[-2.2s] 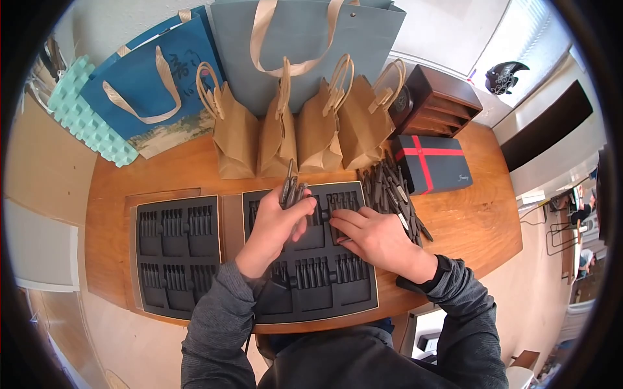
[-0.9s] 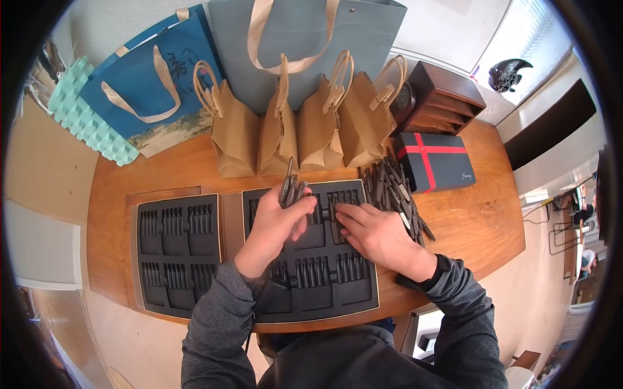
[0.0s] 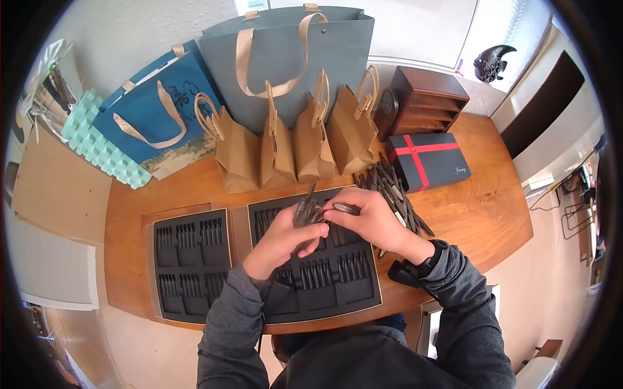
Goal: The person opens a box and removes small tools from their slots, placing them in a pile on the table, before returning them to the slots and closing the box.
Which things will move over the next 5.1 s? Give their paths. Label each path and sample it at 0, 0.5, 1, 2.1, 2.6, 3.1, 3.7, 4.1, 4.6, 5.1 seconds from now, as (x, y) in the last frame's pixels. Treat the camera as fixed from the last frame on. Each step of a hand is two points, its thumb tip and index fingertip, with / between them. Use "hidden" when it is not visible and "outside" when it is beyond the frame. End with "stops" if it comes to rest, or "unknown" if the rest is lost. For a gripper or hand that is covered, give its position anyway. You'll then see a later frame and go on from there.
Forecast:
slim dark metal tool: (340, 207) (344, 203) (361, 207) (342, 221) (342, 222) stops
right hand: (329, 215)/(326, 204) (363, 191)/(359, 194) (369, 188)/(373, 195) (346, 233)/(344, 212) (344, 238)/(344, 212) (354, 231)/(346, 212) (348, 231)/(342, 215) (354, 222)/(350, 215) (364, 228)/(354, 215) (361, 230)/(355, 221)

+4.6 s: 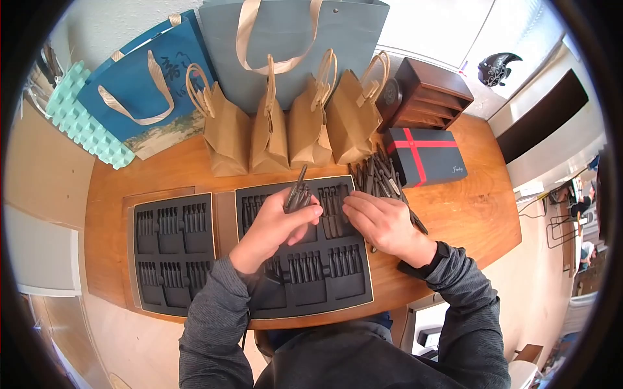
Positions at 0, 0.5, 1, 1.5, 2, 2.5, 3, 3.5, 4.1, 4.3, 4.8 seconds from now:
bundle of small dark metal tools: (297, 194) (297, 195) (296, 195) (297, 196) (310, 209) (298, 200) (293, 197) stops
slim dark metal tool: hidden hidden hidden hidden (320, 194) (347, 188) (350, 217) (357, 208) (351, 213) (351, 212) (348, 209)
right hand: (360, 221)/(350, 207) (356, 223)/(351, 213) (346, 231)/(346, 213) (347, 229)/(346, 215) (328, 202)/(323, 190) (373, 173)/(368, 173) (363, 228)/(360, 214) (366, 227)/(359, 215) (365, 229)/(358, 215) (359, 228)/(357, 215) (356, 228)/(353, 217)

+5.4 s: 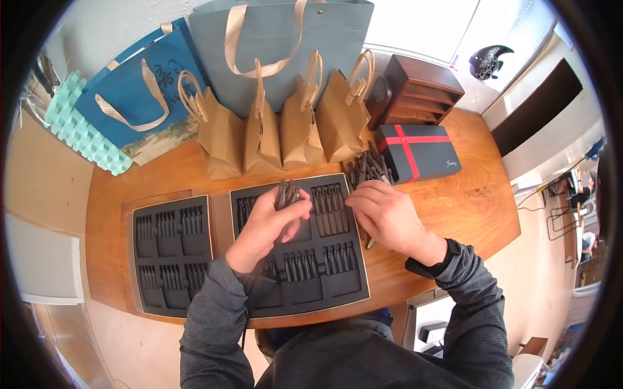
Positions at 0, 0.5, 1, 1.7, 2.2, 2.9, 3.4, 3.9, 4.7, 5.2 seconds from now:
bundle of small dark metal tools: (286, 195) (287, 196) (288, 197) (288, 196) (287, 197) (288, 196) (287, 196) (289, 188) (304, 211) (304, 209)
slim dark metal tool: (344, 214) (341, 212) (342, 211) (342, 211) (340, 207) (338, 202) stops
slim dark metal tool: hidden hidden hidden hidden hidden hidden hidden hidden (314, 202) (329, 198)
left hand: (307, 202)/(305, 200) (307, 205)/(307, 201) (309, 204)/(307, 201) (308, 203)/(307, 202) (308, 204)/(307, 201) (309, 205)/(307, 202) (308, 205)/(305, 201) (310, 194)/(309, 191) (325, 226)/(328, 220) (325, 219)/(327, 214)
right hand: (358, 212)/(352, 203) (349, 220)/(347, 210) (351, 218)/(343, 203) (348, 212)/(339, 199) (346, 216)/(335, 200) (347, 231)/(339, 217) (353, 255)/(361, 247) (347, 243)/(355, 237) (324, 201)/(316, 201) (347, 182)/(339, 186)

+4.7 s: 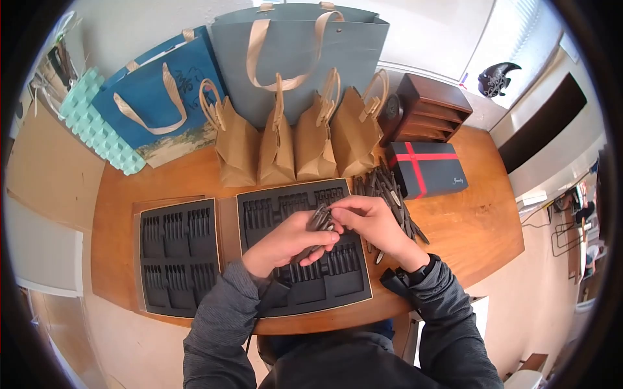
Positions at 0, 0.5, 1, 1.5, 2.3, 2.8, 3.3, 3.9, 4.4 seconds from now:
bundle of small dark metal tools: (316, 222) (317, 220) (304, 205) (291, 197) (260, 190) (276, 186) (272, 193) (286, 203) (287, 205)
slim dark metal tool: (326, 214) (340, 211) (341, 200) (337, 199) (305, 215) (312, 212) (312, 214) (315, 222) (315, 222)
left hand: (336, 237)/(338, 231) (336, 231)/(338, 226) (325, 207)/(321, 212) (306, 194)/(307, 199) (276, 186)/(277, 190) (293, 184)/(293, 188) (290, 191)/(292, 193) (300, 209)/(307, 196) (299, 204)/(308, 203)
right hand: (336, 213)/(328, 213) (358, 196)/(350, 200) (365, 196)/(361, 192) (354, 210)/(353, 200) (312, 242)/(314, 225) (323, 249)/(319, 227) (323, 245)/(319, 223) (319, 212)/(318, 201) (320, 193)/(317, 193)

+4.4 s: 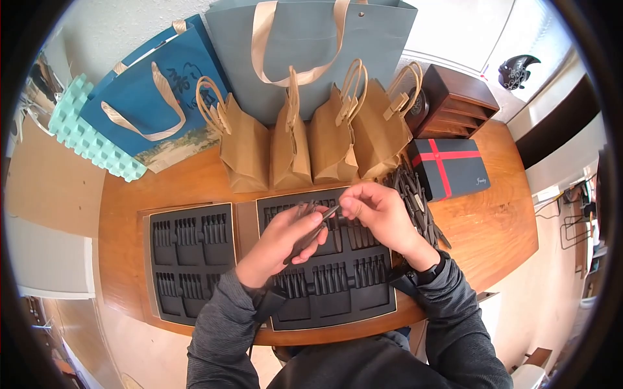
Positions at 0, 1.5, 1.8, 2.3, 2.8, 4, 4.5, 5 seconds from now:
bundle of small dark metal tools: (306, 218) (289, 206) (290, 205) (293, 208) (307, 216) (280, 201) stops
slim dark metal tool: (328, 213) (330, 229) (331, 230) (332, 236) stops
left hand: (320, 217)/(329, 214) (301, 201)/(310, 205) (302, 201)/(310, 205) (304, 210)/(316, 204) (318, 224)/(326, 206) (291, 199)/(295, 191) (292, 199)/(296, 192) (295, 205)/(299, 191)
right hand: (342, 203)/(339, 202) (340, 231)/(334, 215) (340, 233)/(334, 218) (342, 228)/(335, 216) (328, 227)/(327, 225) (323, 211)/(322, 200) (333, 238)/(327, 220) (335, 237)/(329, 222)

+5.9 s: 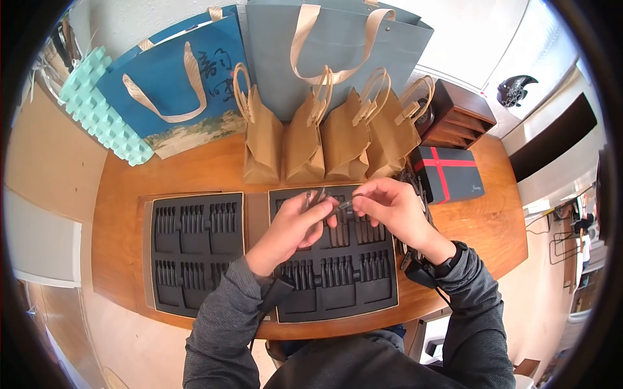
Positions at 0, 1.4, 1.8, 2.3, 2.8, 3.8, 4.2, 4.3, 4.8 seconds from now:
bundle of small dark metal tools: (313, 201) (292, 186) (294, 186) (298, 188) (317, 206) (295, 185) (296, 186) (297, 185) (312, 194)
slim dark metal tool: (343, 205) (327, 220) (327, 218) (327, 222) (328, 233) stops
slim dark metal tool: hidden hidden hidden hidden (327, 202) (322, 224) (321, 227) stops
left hand: (326, 201)/(333, 204) (301, 185)/(310, 190) (303, 186)/(312, 191) (309, 194)/(317, 191) (326, 218)/(338, 196) (302, 185)/(310, 187) (303, 186)/(312, 189) (304, 186)/(312, 189) (314, 201)/(328, 198)
right hand: (357, 200)/(356, 197) (339, 247)/(330, 229) (336, 251)/(328, 235) (337, 239)/(331, 228) (334, 207)/(328, 202) (324, 207)/(325, 198) (333, 226)/(326, 213) (335, 228)/(326, 215) (340, 214)/(332, 201)

